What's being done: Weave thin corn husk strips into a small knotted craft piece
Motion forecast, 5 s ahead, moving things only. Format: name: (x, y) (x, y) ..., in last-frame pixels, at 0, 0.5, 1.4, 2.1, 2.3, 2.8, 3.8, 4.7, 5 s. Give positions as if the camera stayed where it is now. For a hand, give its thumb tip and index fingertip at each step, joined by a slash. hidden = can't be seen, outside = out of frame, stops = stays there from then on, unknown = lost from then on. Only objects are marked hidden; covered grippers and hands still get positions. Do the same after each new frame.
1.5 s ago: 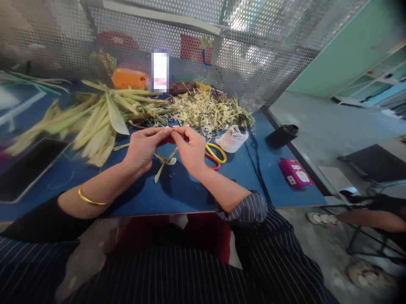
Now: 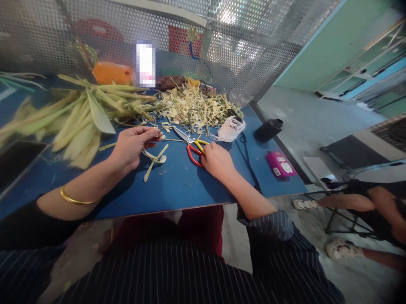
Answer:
white thread spool: (231, 129) (231, 129) (231, 129) (231, 129) (207, 142) (222, 140) (237, 140) (240, 138) (240, 138)
red and yellow scissors: (192, 144) (194, 156) (194, 156) (194, 156) (194, 156) (194, 156) (194, 156) (218, 164) (217, 159)
tiny folded corn husk piece: (160, 133) (158, 132) (170, 142) (170, 148) (168, 144) (160, 138) (154, 132) stops
left hand: (160, 130)/(158, 133) (158, 129)/(157, 132) (172, 141)/(169, 143) (173, 146)/(169, 149) (169, 144)/(168, 146) (163, 136)/(161, 137) (157, 130)/(155, 133) stops
right hand: (205, 157)/(206, 155) (211, 140)/(210, 140) (204, 146)/(201, 141) (159, 175)/(155, 173) (192, 143)/(199, 135) (221, 145)/(223, 126) (231, 138)/(234, 127) (225, 164)/(216, 167) (219, 151)/(212, 162)

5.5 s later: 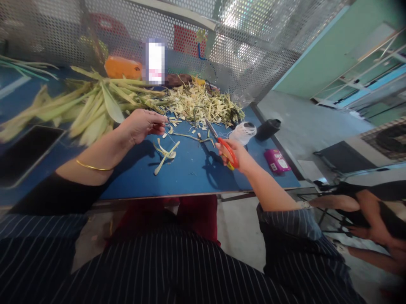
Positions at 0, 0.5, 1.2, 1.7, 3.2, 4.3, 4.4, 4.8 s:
red and yellow scissors: (220, 145) (210, 162) stops
tiny folded corn husk piece: (166, 121) hidden hidden hidden (169, 115) (183, 132) stops
thin corn husk strip: (187, 136) (187, 136) (194, 119) hidden hidden hidden hidden hidden
length of white thread: hidden hidden hidden hidden (184, 115) (184, 134) stops
left hand: (168, 121)/(166, 122) (128, 81)/(127, 81) (139, 93)/(139, 95) (133, 90)/(134, 90) (170, 117)/(169, 121) (184, 131)/(181, 136) stops
right hand: (215, 144)/(217, 146) (214, 171)/(213, 154) (199, 112)/(196, 114) (162, 136)/(163, 131) (189, 119)/(185, 109) (183, 133)/(184, 139) (187, 129)/(188, 135) (180, 136)/(182, 140)

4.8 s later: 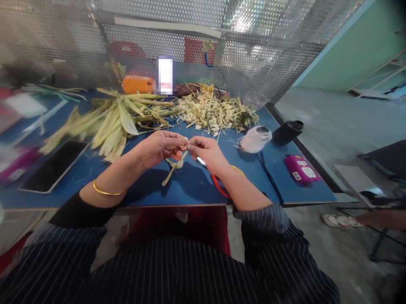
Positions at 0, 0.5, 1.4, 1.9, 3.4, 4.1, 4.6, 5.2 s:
knotted corn husk piece with long ends: (175, 165) (175, 165) (175, 165) (175, 165) (182, 136) (181, 148) (183, 146) (185, 146)
length of white thread: (188, 144) (199, 133) hidden hidden hidden hidden hidden hidden
left hand: (188, 143)/(186, 146) (185, 138)/(183, 142) (193, 145)/(187, 137) (193, 141)/(191, 143) (179, 130)/(182, 135) (178, 142)/(180, 144) (182, 142)/(183, 142) (184, 144)/(186, 142)
right hand: (184, 145)/(187, 149) (215, 130)/(213, 133) (188, 147)/(188, 143) (192, 142)/(192, 141) (199, 132)/(199, 131) (184, 149)/(183, 152) (184, 143)/(183, 145) (185, 145)/(186, 146)

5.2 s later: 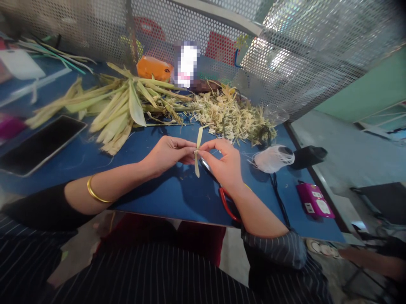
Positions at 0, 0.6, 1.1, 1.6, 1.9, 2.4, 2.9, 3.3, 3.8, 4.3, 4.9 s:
right hand: (200, 151)/(201, 153) (202, 149)/(201, 144) (201, 152)/(200, 154) (200, 156)/(198, 155) (203, 149)/(205, 148) (203, 150)/(203, 151) (202, 150)/(204, 150) (200, 151)/(200, 149) (202, 151)/(199, 154) (202, 150)/(196, 152) (206, 149)/(200, 153)

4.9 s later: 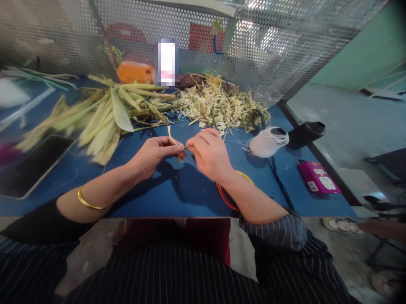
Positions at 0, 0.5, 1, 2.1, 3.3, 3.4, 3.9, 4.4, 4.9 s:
red and yellow scissors: (219, 185) (219, 185) (216, 182) (210, 185) stops
knotted corn husk piece with long ends: (182, 150) (176, 142) (173, 138) (175, 141) (176, 141) (176, 142) (175, 148) (181, 146) (173, 139)
length of white thread: hidden hidden hidden (204, 151) (185, 143) (185, 144) (179, 147) hidden hidden
left hand: (186, 147)/(183, 151) (179, 141)/(178, 146) (176, 136)/(175, 142) (179, 139)/(178, 145) (179, 139)/(178, 145) (179, 138)/(177, 145) (182, 147)/(179, 149) (184, 148)/(182, 147) (175, 139)/(175, 141)
right hand: (192, 145)/(188, 150) (206, 145)/(208, 132) (220, 189)/(223, 181) (207, 144)/(206, 143) (189, 143)/(190, 144) (190, 144)/(193, 147) (183, 146)/(184, 147) (182, 143)/(185, 146) (178, 150)/(177, 152)

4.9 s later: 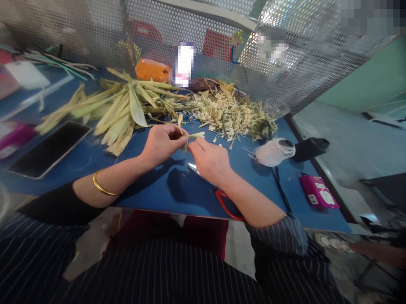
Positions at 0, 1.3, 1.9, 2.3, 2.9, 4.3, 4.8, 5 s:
knotted corn husk piece with long ends: (188, 138) (187, 143) (196, 150) (186, 135) (196, 163) (189, 142) (194, 146) (187, 138)
left hand: (189, 138)/(188, 140) (190, 144)/(188, 146) (199, 153)/(199, 150) (188, 135)/(186, 135) (200, 166)/(195, 160) (191, 144)/(187, 142) (197, 148)/(192, 145) (190, 140)/(184, 138)
right hand: (191, 149)/(189, 151) (191, 150)/(189, 154) (194, 146)/(195, 150) (194, 147)/(189, 151) (199, 145)/(198, 149) (193, 145)/(193, 150) stops

